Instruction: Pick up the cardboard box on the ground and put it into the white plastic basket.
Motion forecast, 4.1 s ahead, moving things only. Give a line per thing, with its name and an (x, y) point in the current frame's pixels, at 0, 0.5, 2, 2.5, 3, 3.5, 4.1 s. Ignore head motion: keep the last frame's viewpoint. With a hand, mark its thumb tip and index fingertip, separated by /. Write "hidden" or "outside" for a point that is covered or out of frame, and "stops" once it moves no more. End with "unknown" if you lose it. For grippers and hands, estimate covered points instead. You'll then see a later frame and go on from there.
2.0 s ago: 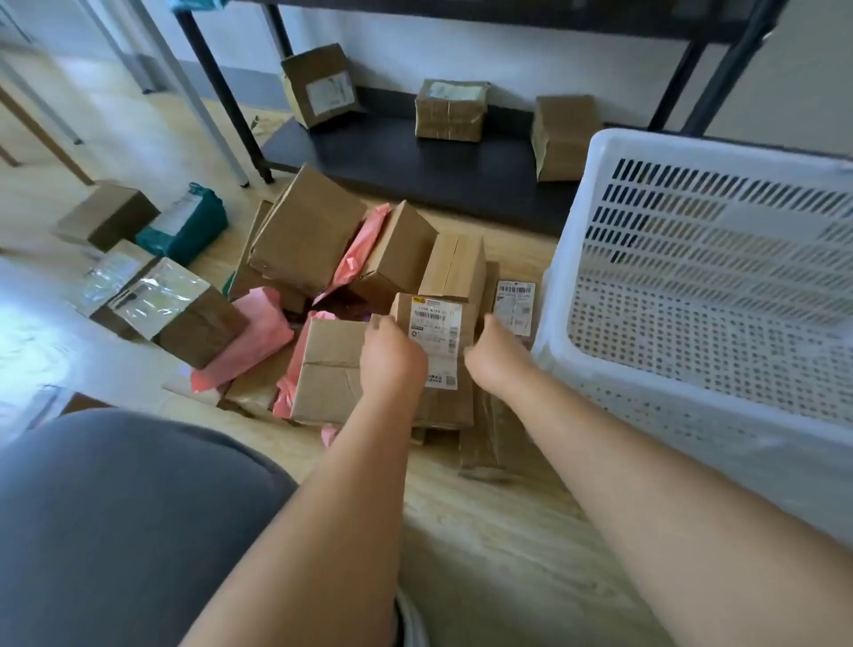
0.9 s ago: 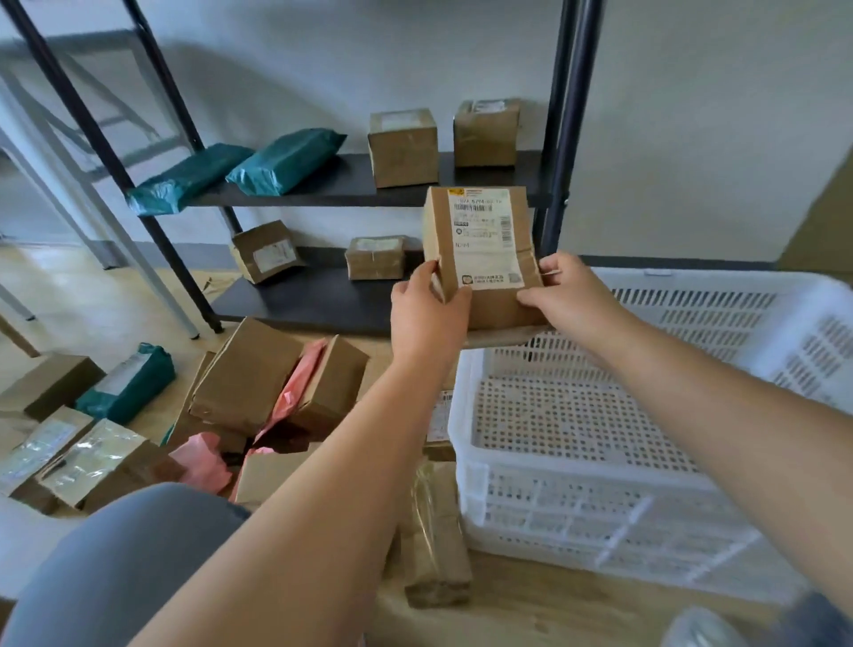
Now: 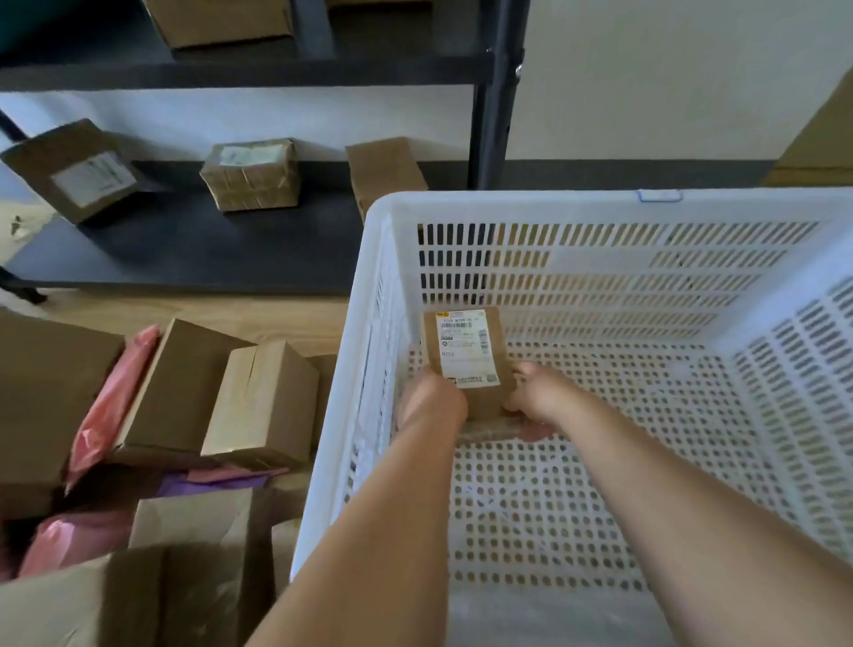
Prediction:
small cardboard box with yellow-marked label: (469, 367) (443, 362) (440, 378) stops
small cardboard box with red-marked label: (77, 606) (77, 606) (112, 602) (136, 536) (186, 596) (174, 603) (36, 498)
left hand: (435, 399)/(422, 374) (423, 411)/(416, 395) outside outside outside/(87, 609) outside outside
right hand: (507, 403)/(505, 364) (499, 412)/(487, 377) outside/(148, 627) (187, 609)/(219, 523) (170, 605)/(215, 575) (209, 608)/(234, 548) (56, 511)/(123, 458)

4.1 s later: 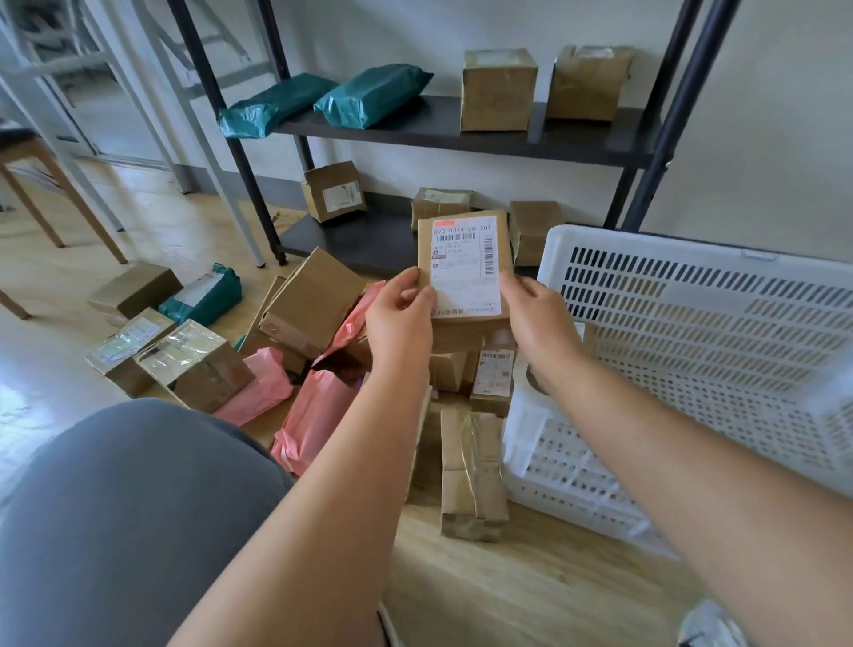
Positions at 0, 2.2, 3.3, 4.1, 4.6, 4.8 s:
small cardboard box with red-marked label: (465, 277) (567, 400) stops
left hand: (427, 287)/(410, 268) (586, 348)/(577, 353) (430, 476)/(429, 454) (447, 476)/(449, 460) (463, 458)/(444, 490) (458, 456)/(446, 486)
right hand: (504, 266)/(492, 275) (634, 348)/(620, 343) (510, 479)/(503, 460) (454, 476)/(502, 470) (471, 470)/(495, 459) (475, 450)/(501, 433)

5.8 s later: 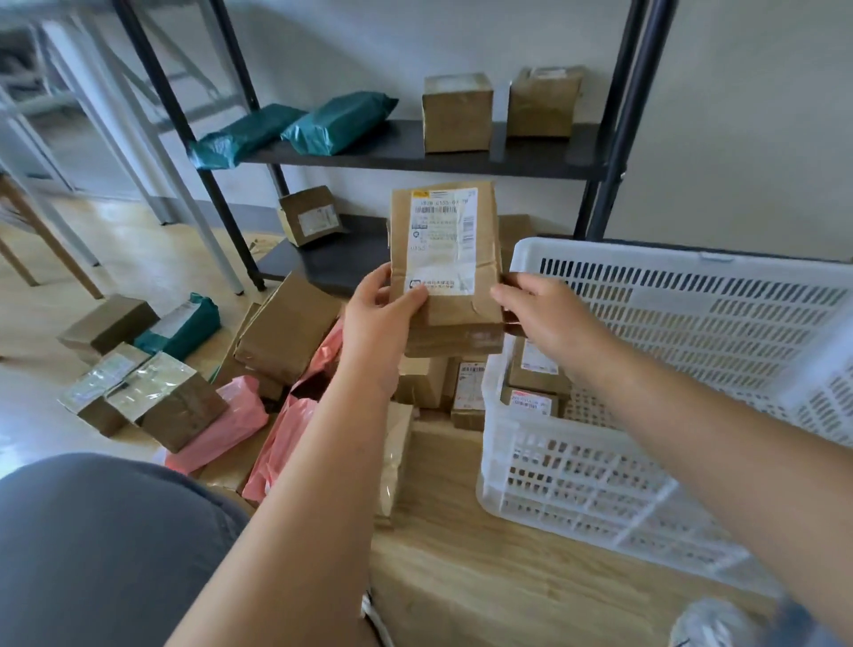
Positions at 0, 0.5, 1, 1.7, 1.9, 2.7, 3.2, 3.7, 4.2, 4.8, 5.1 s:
taped cardboard box with yellow-marked label: (446, 267) (615, 269) (625, 344) (601, 372) stops
cardboard box with glossy tape and yellow-stained label: (393, 456) (393, 456) (393, 456) (393, 456) (393, 456) (393, 456) (363, 439) (369, 436) (402, 433) (412, 452) (421, 449)
left hand: (423, 284)/(397, 260) (594, 285)/(579, 267) (605, 349)/(604, 342) (576, 379)/(586, 367) (585, 368)/(589, 357) (435, 322)/(438, 313) (336, 448)/(329, 447) (334, 456)/(339, 449) (409, 449)/(381, 466) (383, 486)/(401, 469) (420, 478)/(406, 482)
right hand: (489, 285)/(479, 302) (666, 274)/(654, 290) (670, 354)/(660, 360) (635, 395)/(625, 397) (627, 377)/(618, 380) (520, 286)/(505, 277) (400, 439)/(409, 427) (394, 476)/(401, 477) (435, 470)/(438, 446) (450, 474)/(462, 462) (439, 463)/(451, 450)

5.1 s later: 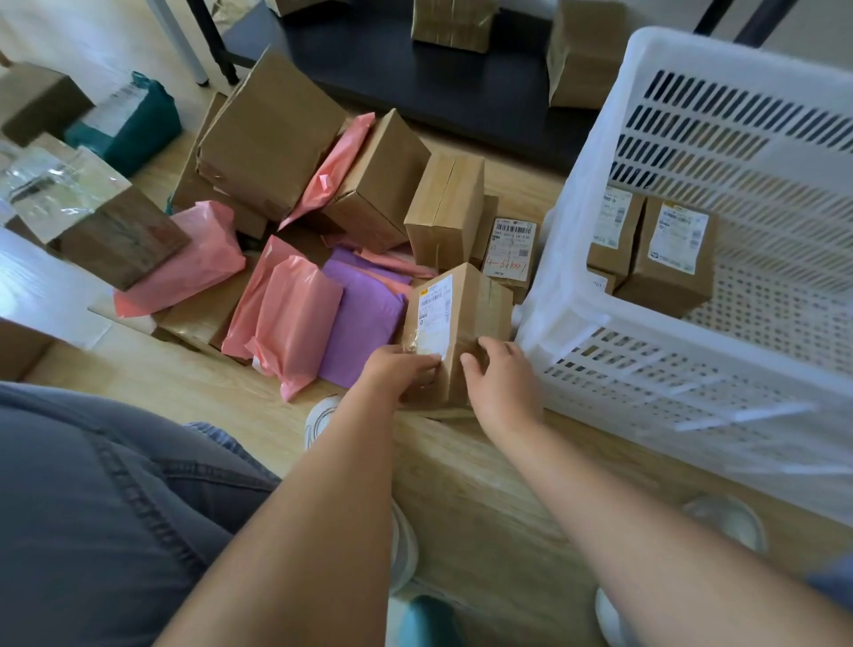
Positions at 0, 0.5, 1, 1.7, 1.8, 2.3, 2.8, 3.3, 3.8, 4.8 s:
cardboard box with glossy tape and yellow-stained label: (456, 334) (453, 326) (419, 194) outside (851, 110) (749, 297) (714, 329) (684, 329) (682, 332) hidden
left hand: (442, 359)/(422, 358) (430, 354)/(417, 354) (369, 219)/(343, 210) (834, 7)/outside (828, 80)/(765, 68) (712, 301)/(687, 302) (687, 313)/(669, 306) (638, 346)/(627, 345) (642, 308)/(631, 319) (373, 178)/(374, 175)
right hand: (470, 348)/(483, 331) (466, 350)/(485, 334) (440, 240)/(460, 213) outside outside (795, 328)/(779, 315) (761, 343)/(748, 340) (734, 384)/(703, 367) (737, 364)/(721, 349) (487, 158)/(490, 145)

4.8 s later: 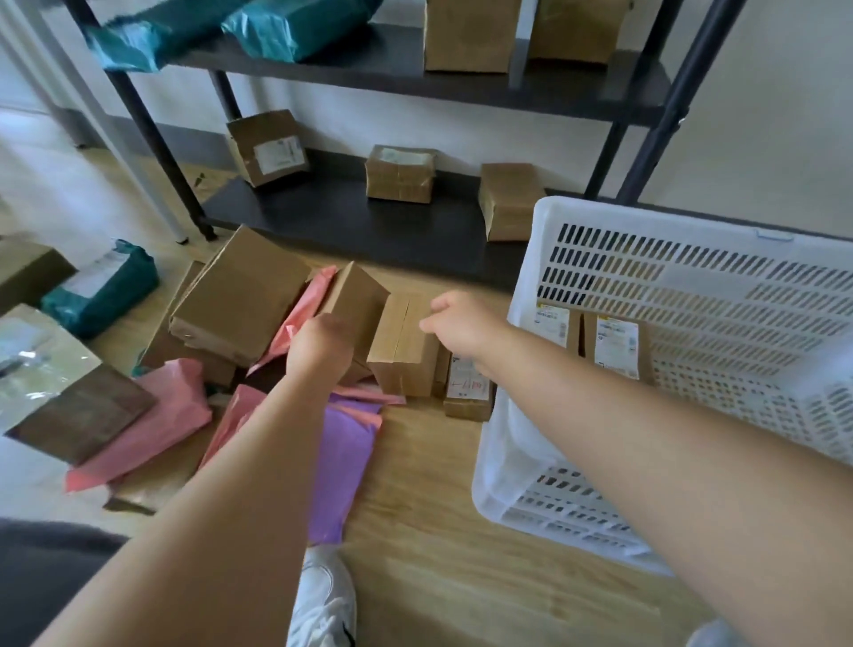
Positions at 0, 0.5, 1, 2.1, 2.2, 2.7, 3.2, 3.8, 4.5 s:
narrow cardboard box with tape seam: (405, 343) (404, 342) (412, 328) (535, 212) (552, 204) (695, 274) (732, 334) (692, 366) (713, 380)
left hand: (332, 333)/(333, 328) (373, 348)/(377, 342) (376, 335)/(387, 320) (503, 252)/(478, 213) (516, 243)/(485, 196) (660, 287)/(644, 261) (704, 351)/(701, 337) (661, 371)/(663, 371) (575, 288)/(586, 253)
right hand: (426, 318)/(429, 303) (417, 328)/(422, 326) (431, 322)/(432, 322) (593, 241)/(572, 207) (604, 236)/(582, 206) (739, 298)/(710, 297) (767, 355)/(754, 356) (695, 392)/(693, 390) (636, 302)/(620, 279)

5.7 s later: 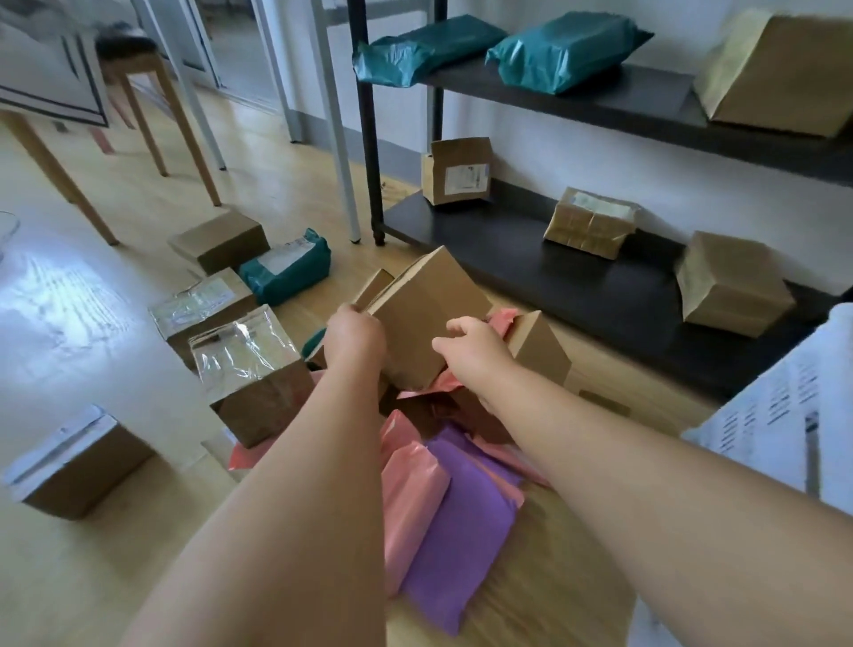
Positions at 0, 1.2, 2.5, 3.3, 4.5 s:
large cardboard box: (426, 317) (481, 317) (794, 324) outside outside
left hand: (361, 316)/(356, 305) (478, 289)/(437, 294) outside/(782, 373) outside outside
right hand: (436, 336)/(446, 318) (517, 294)/(519, 314) outside outside outside

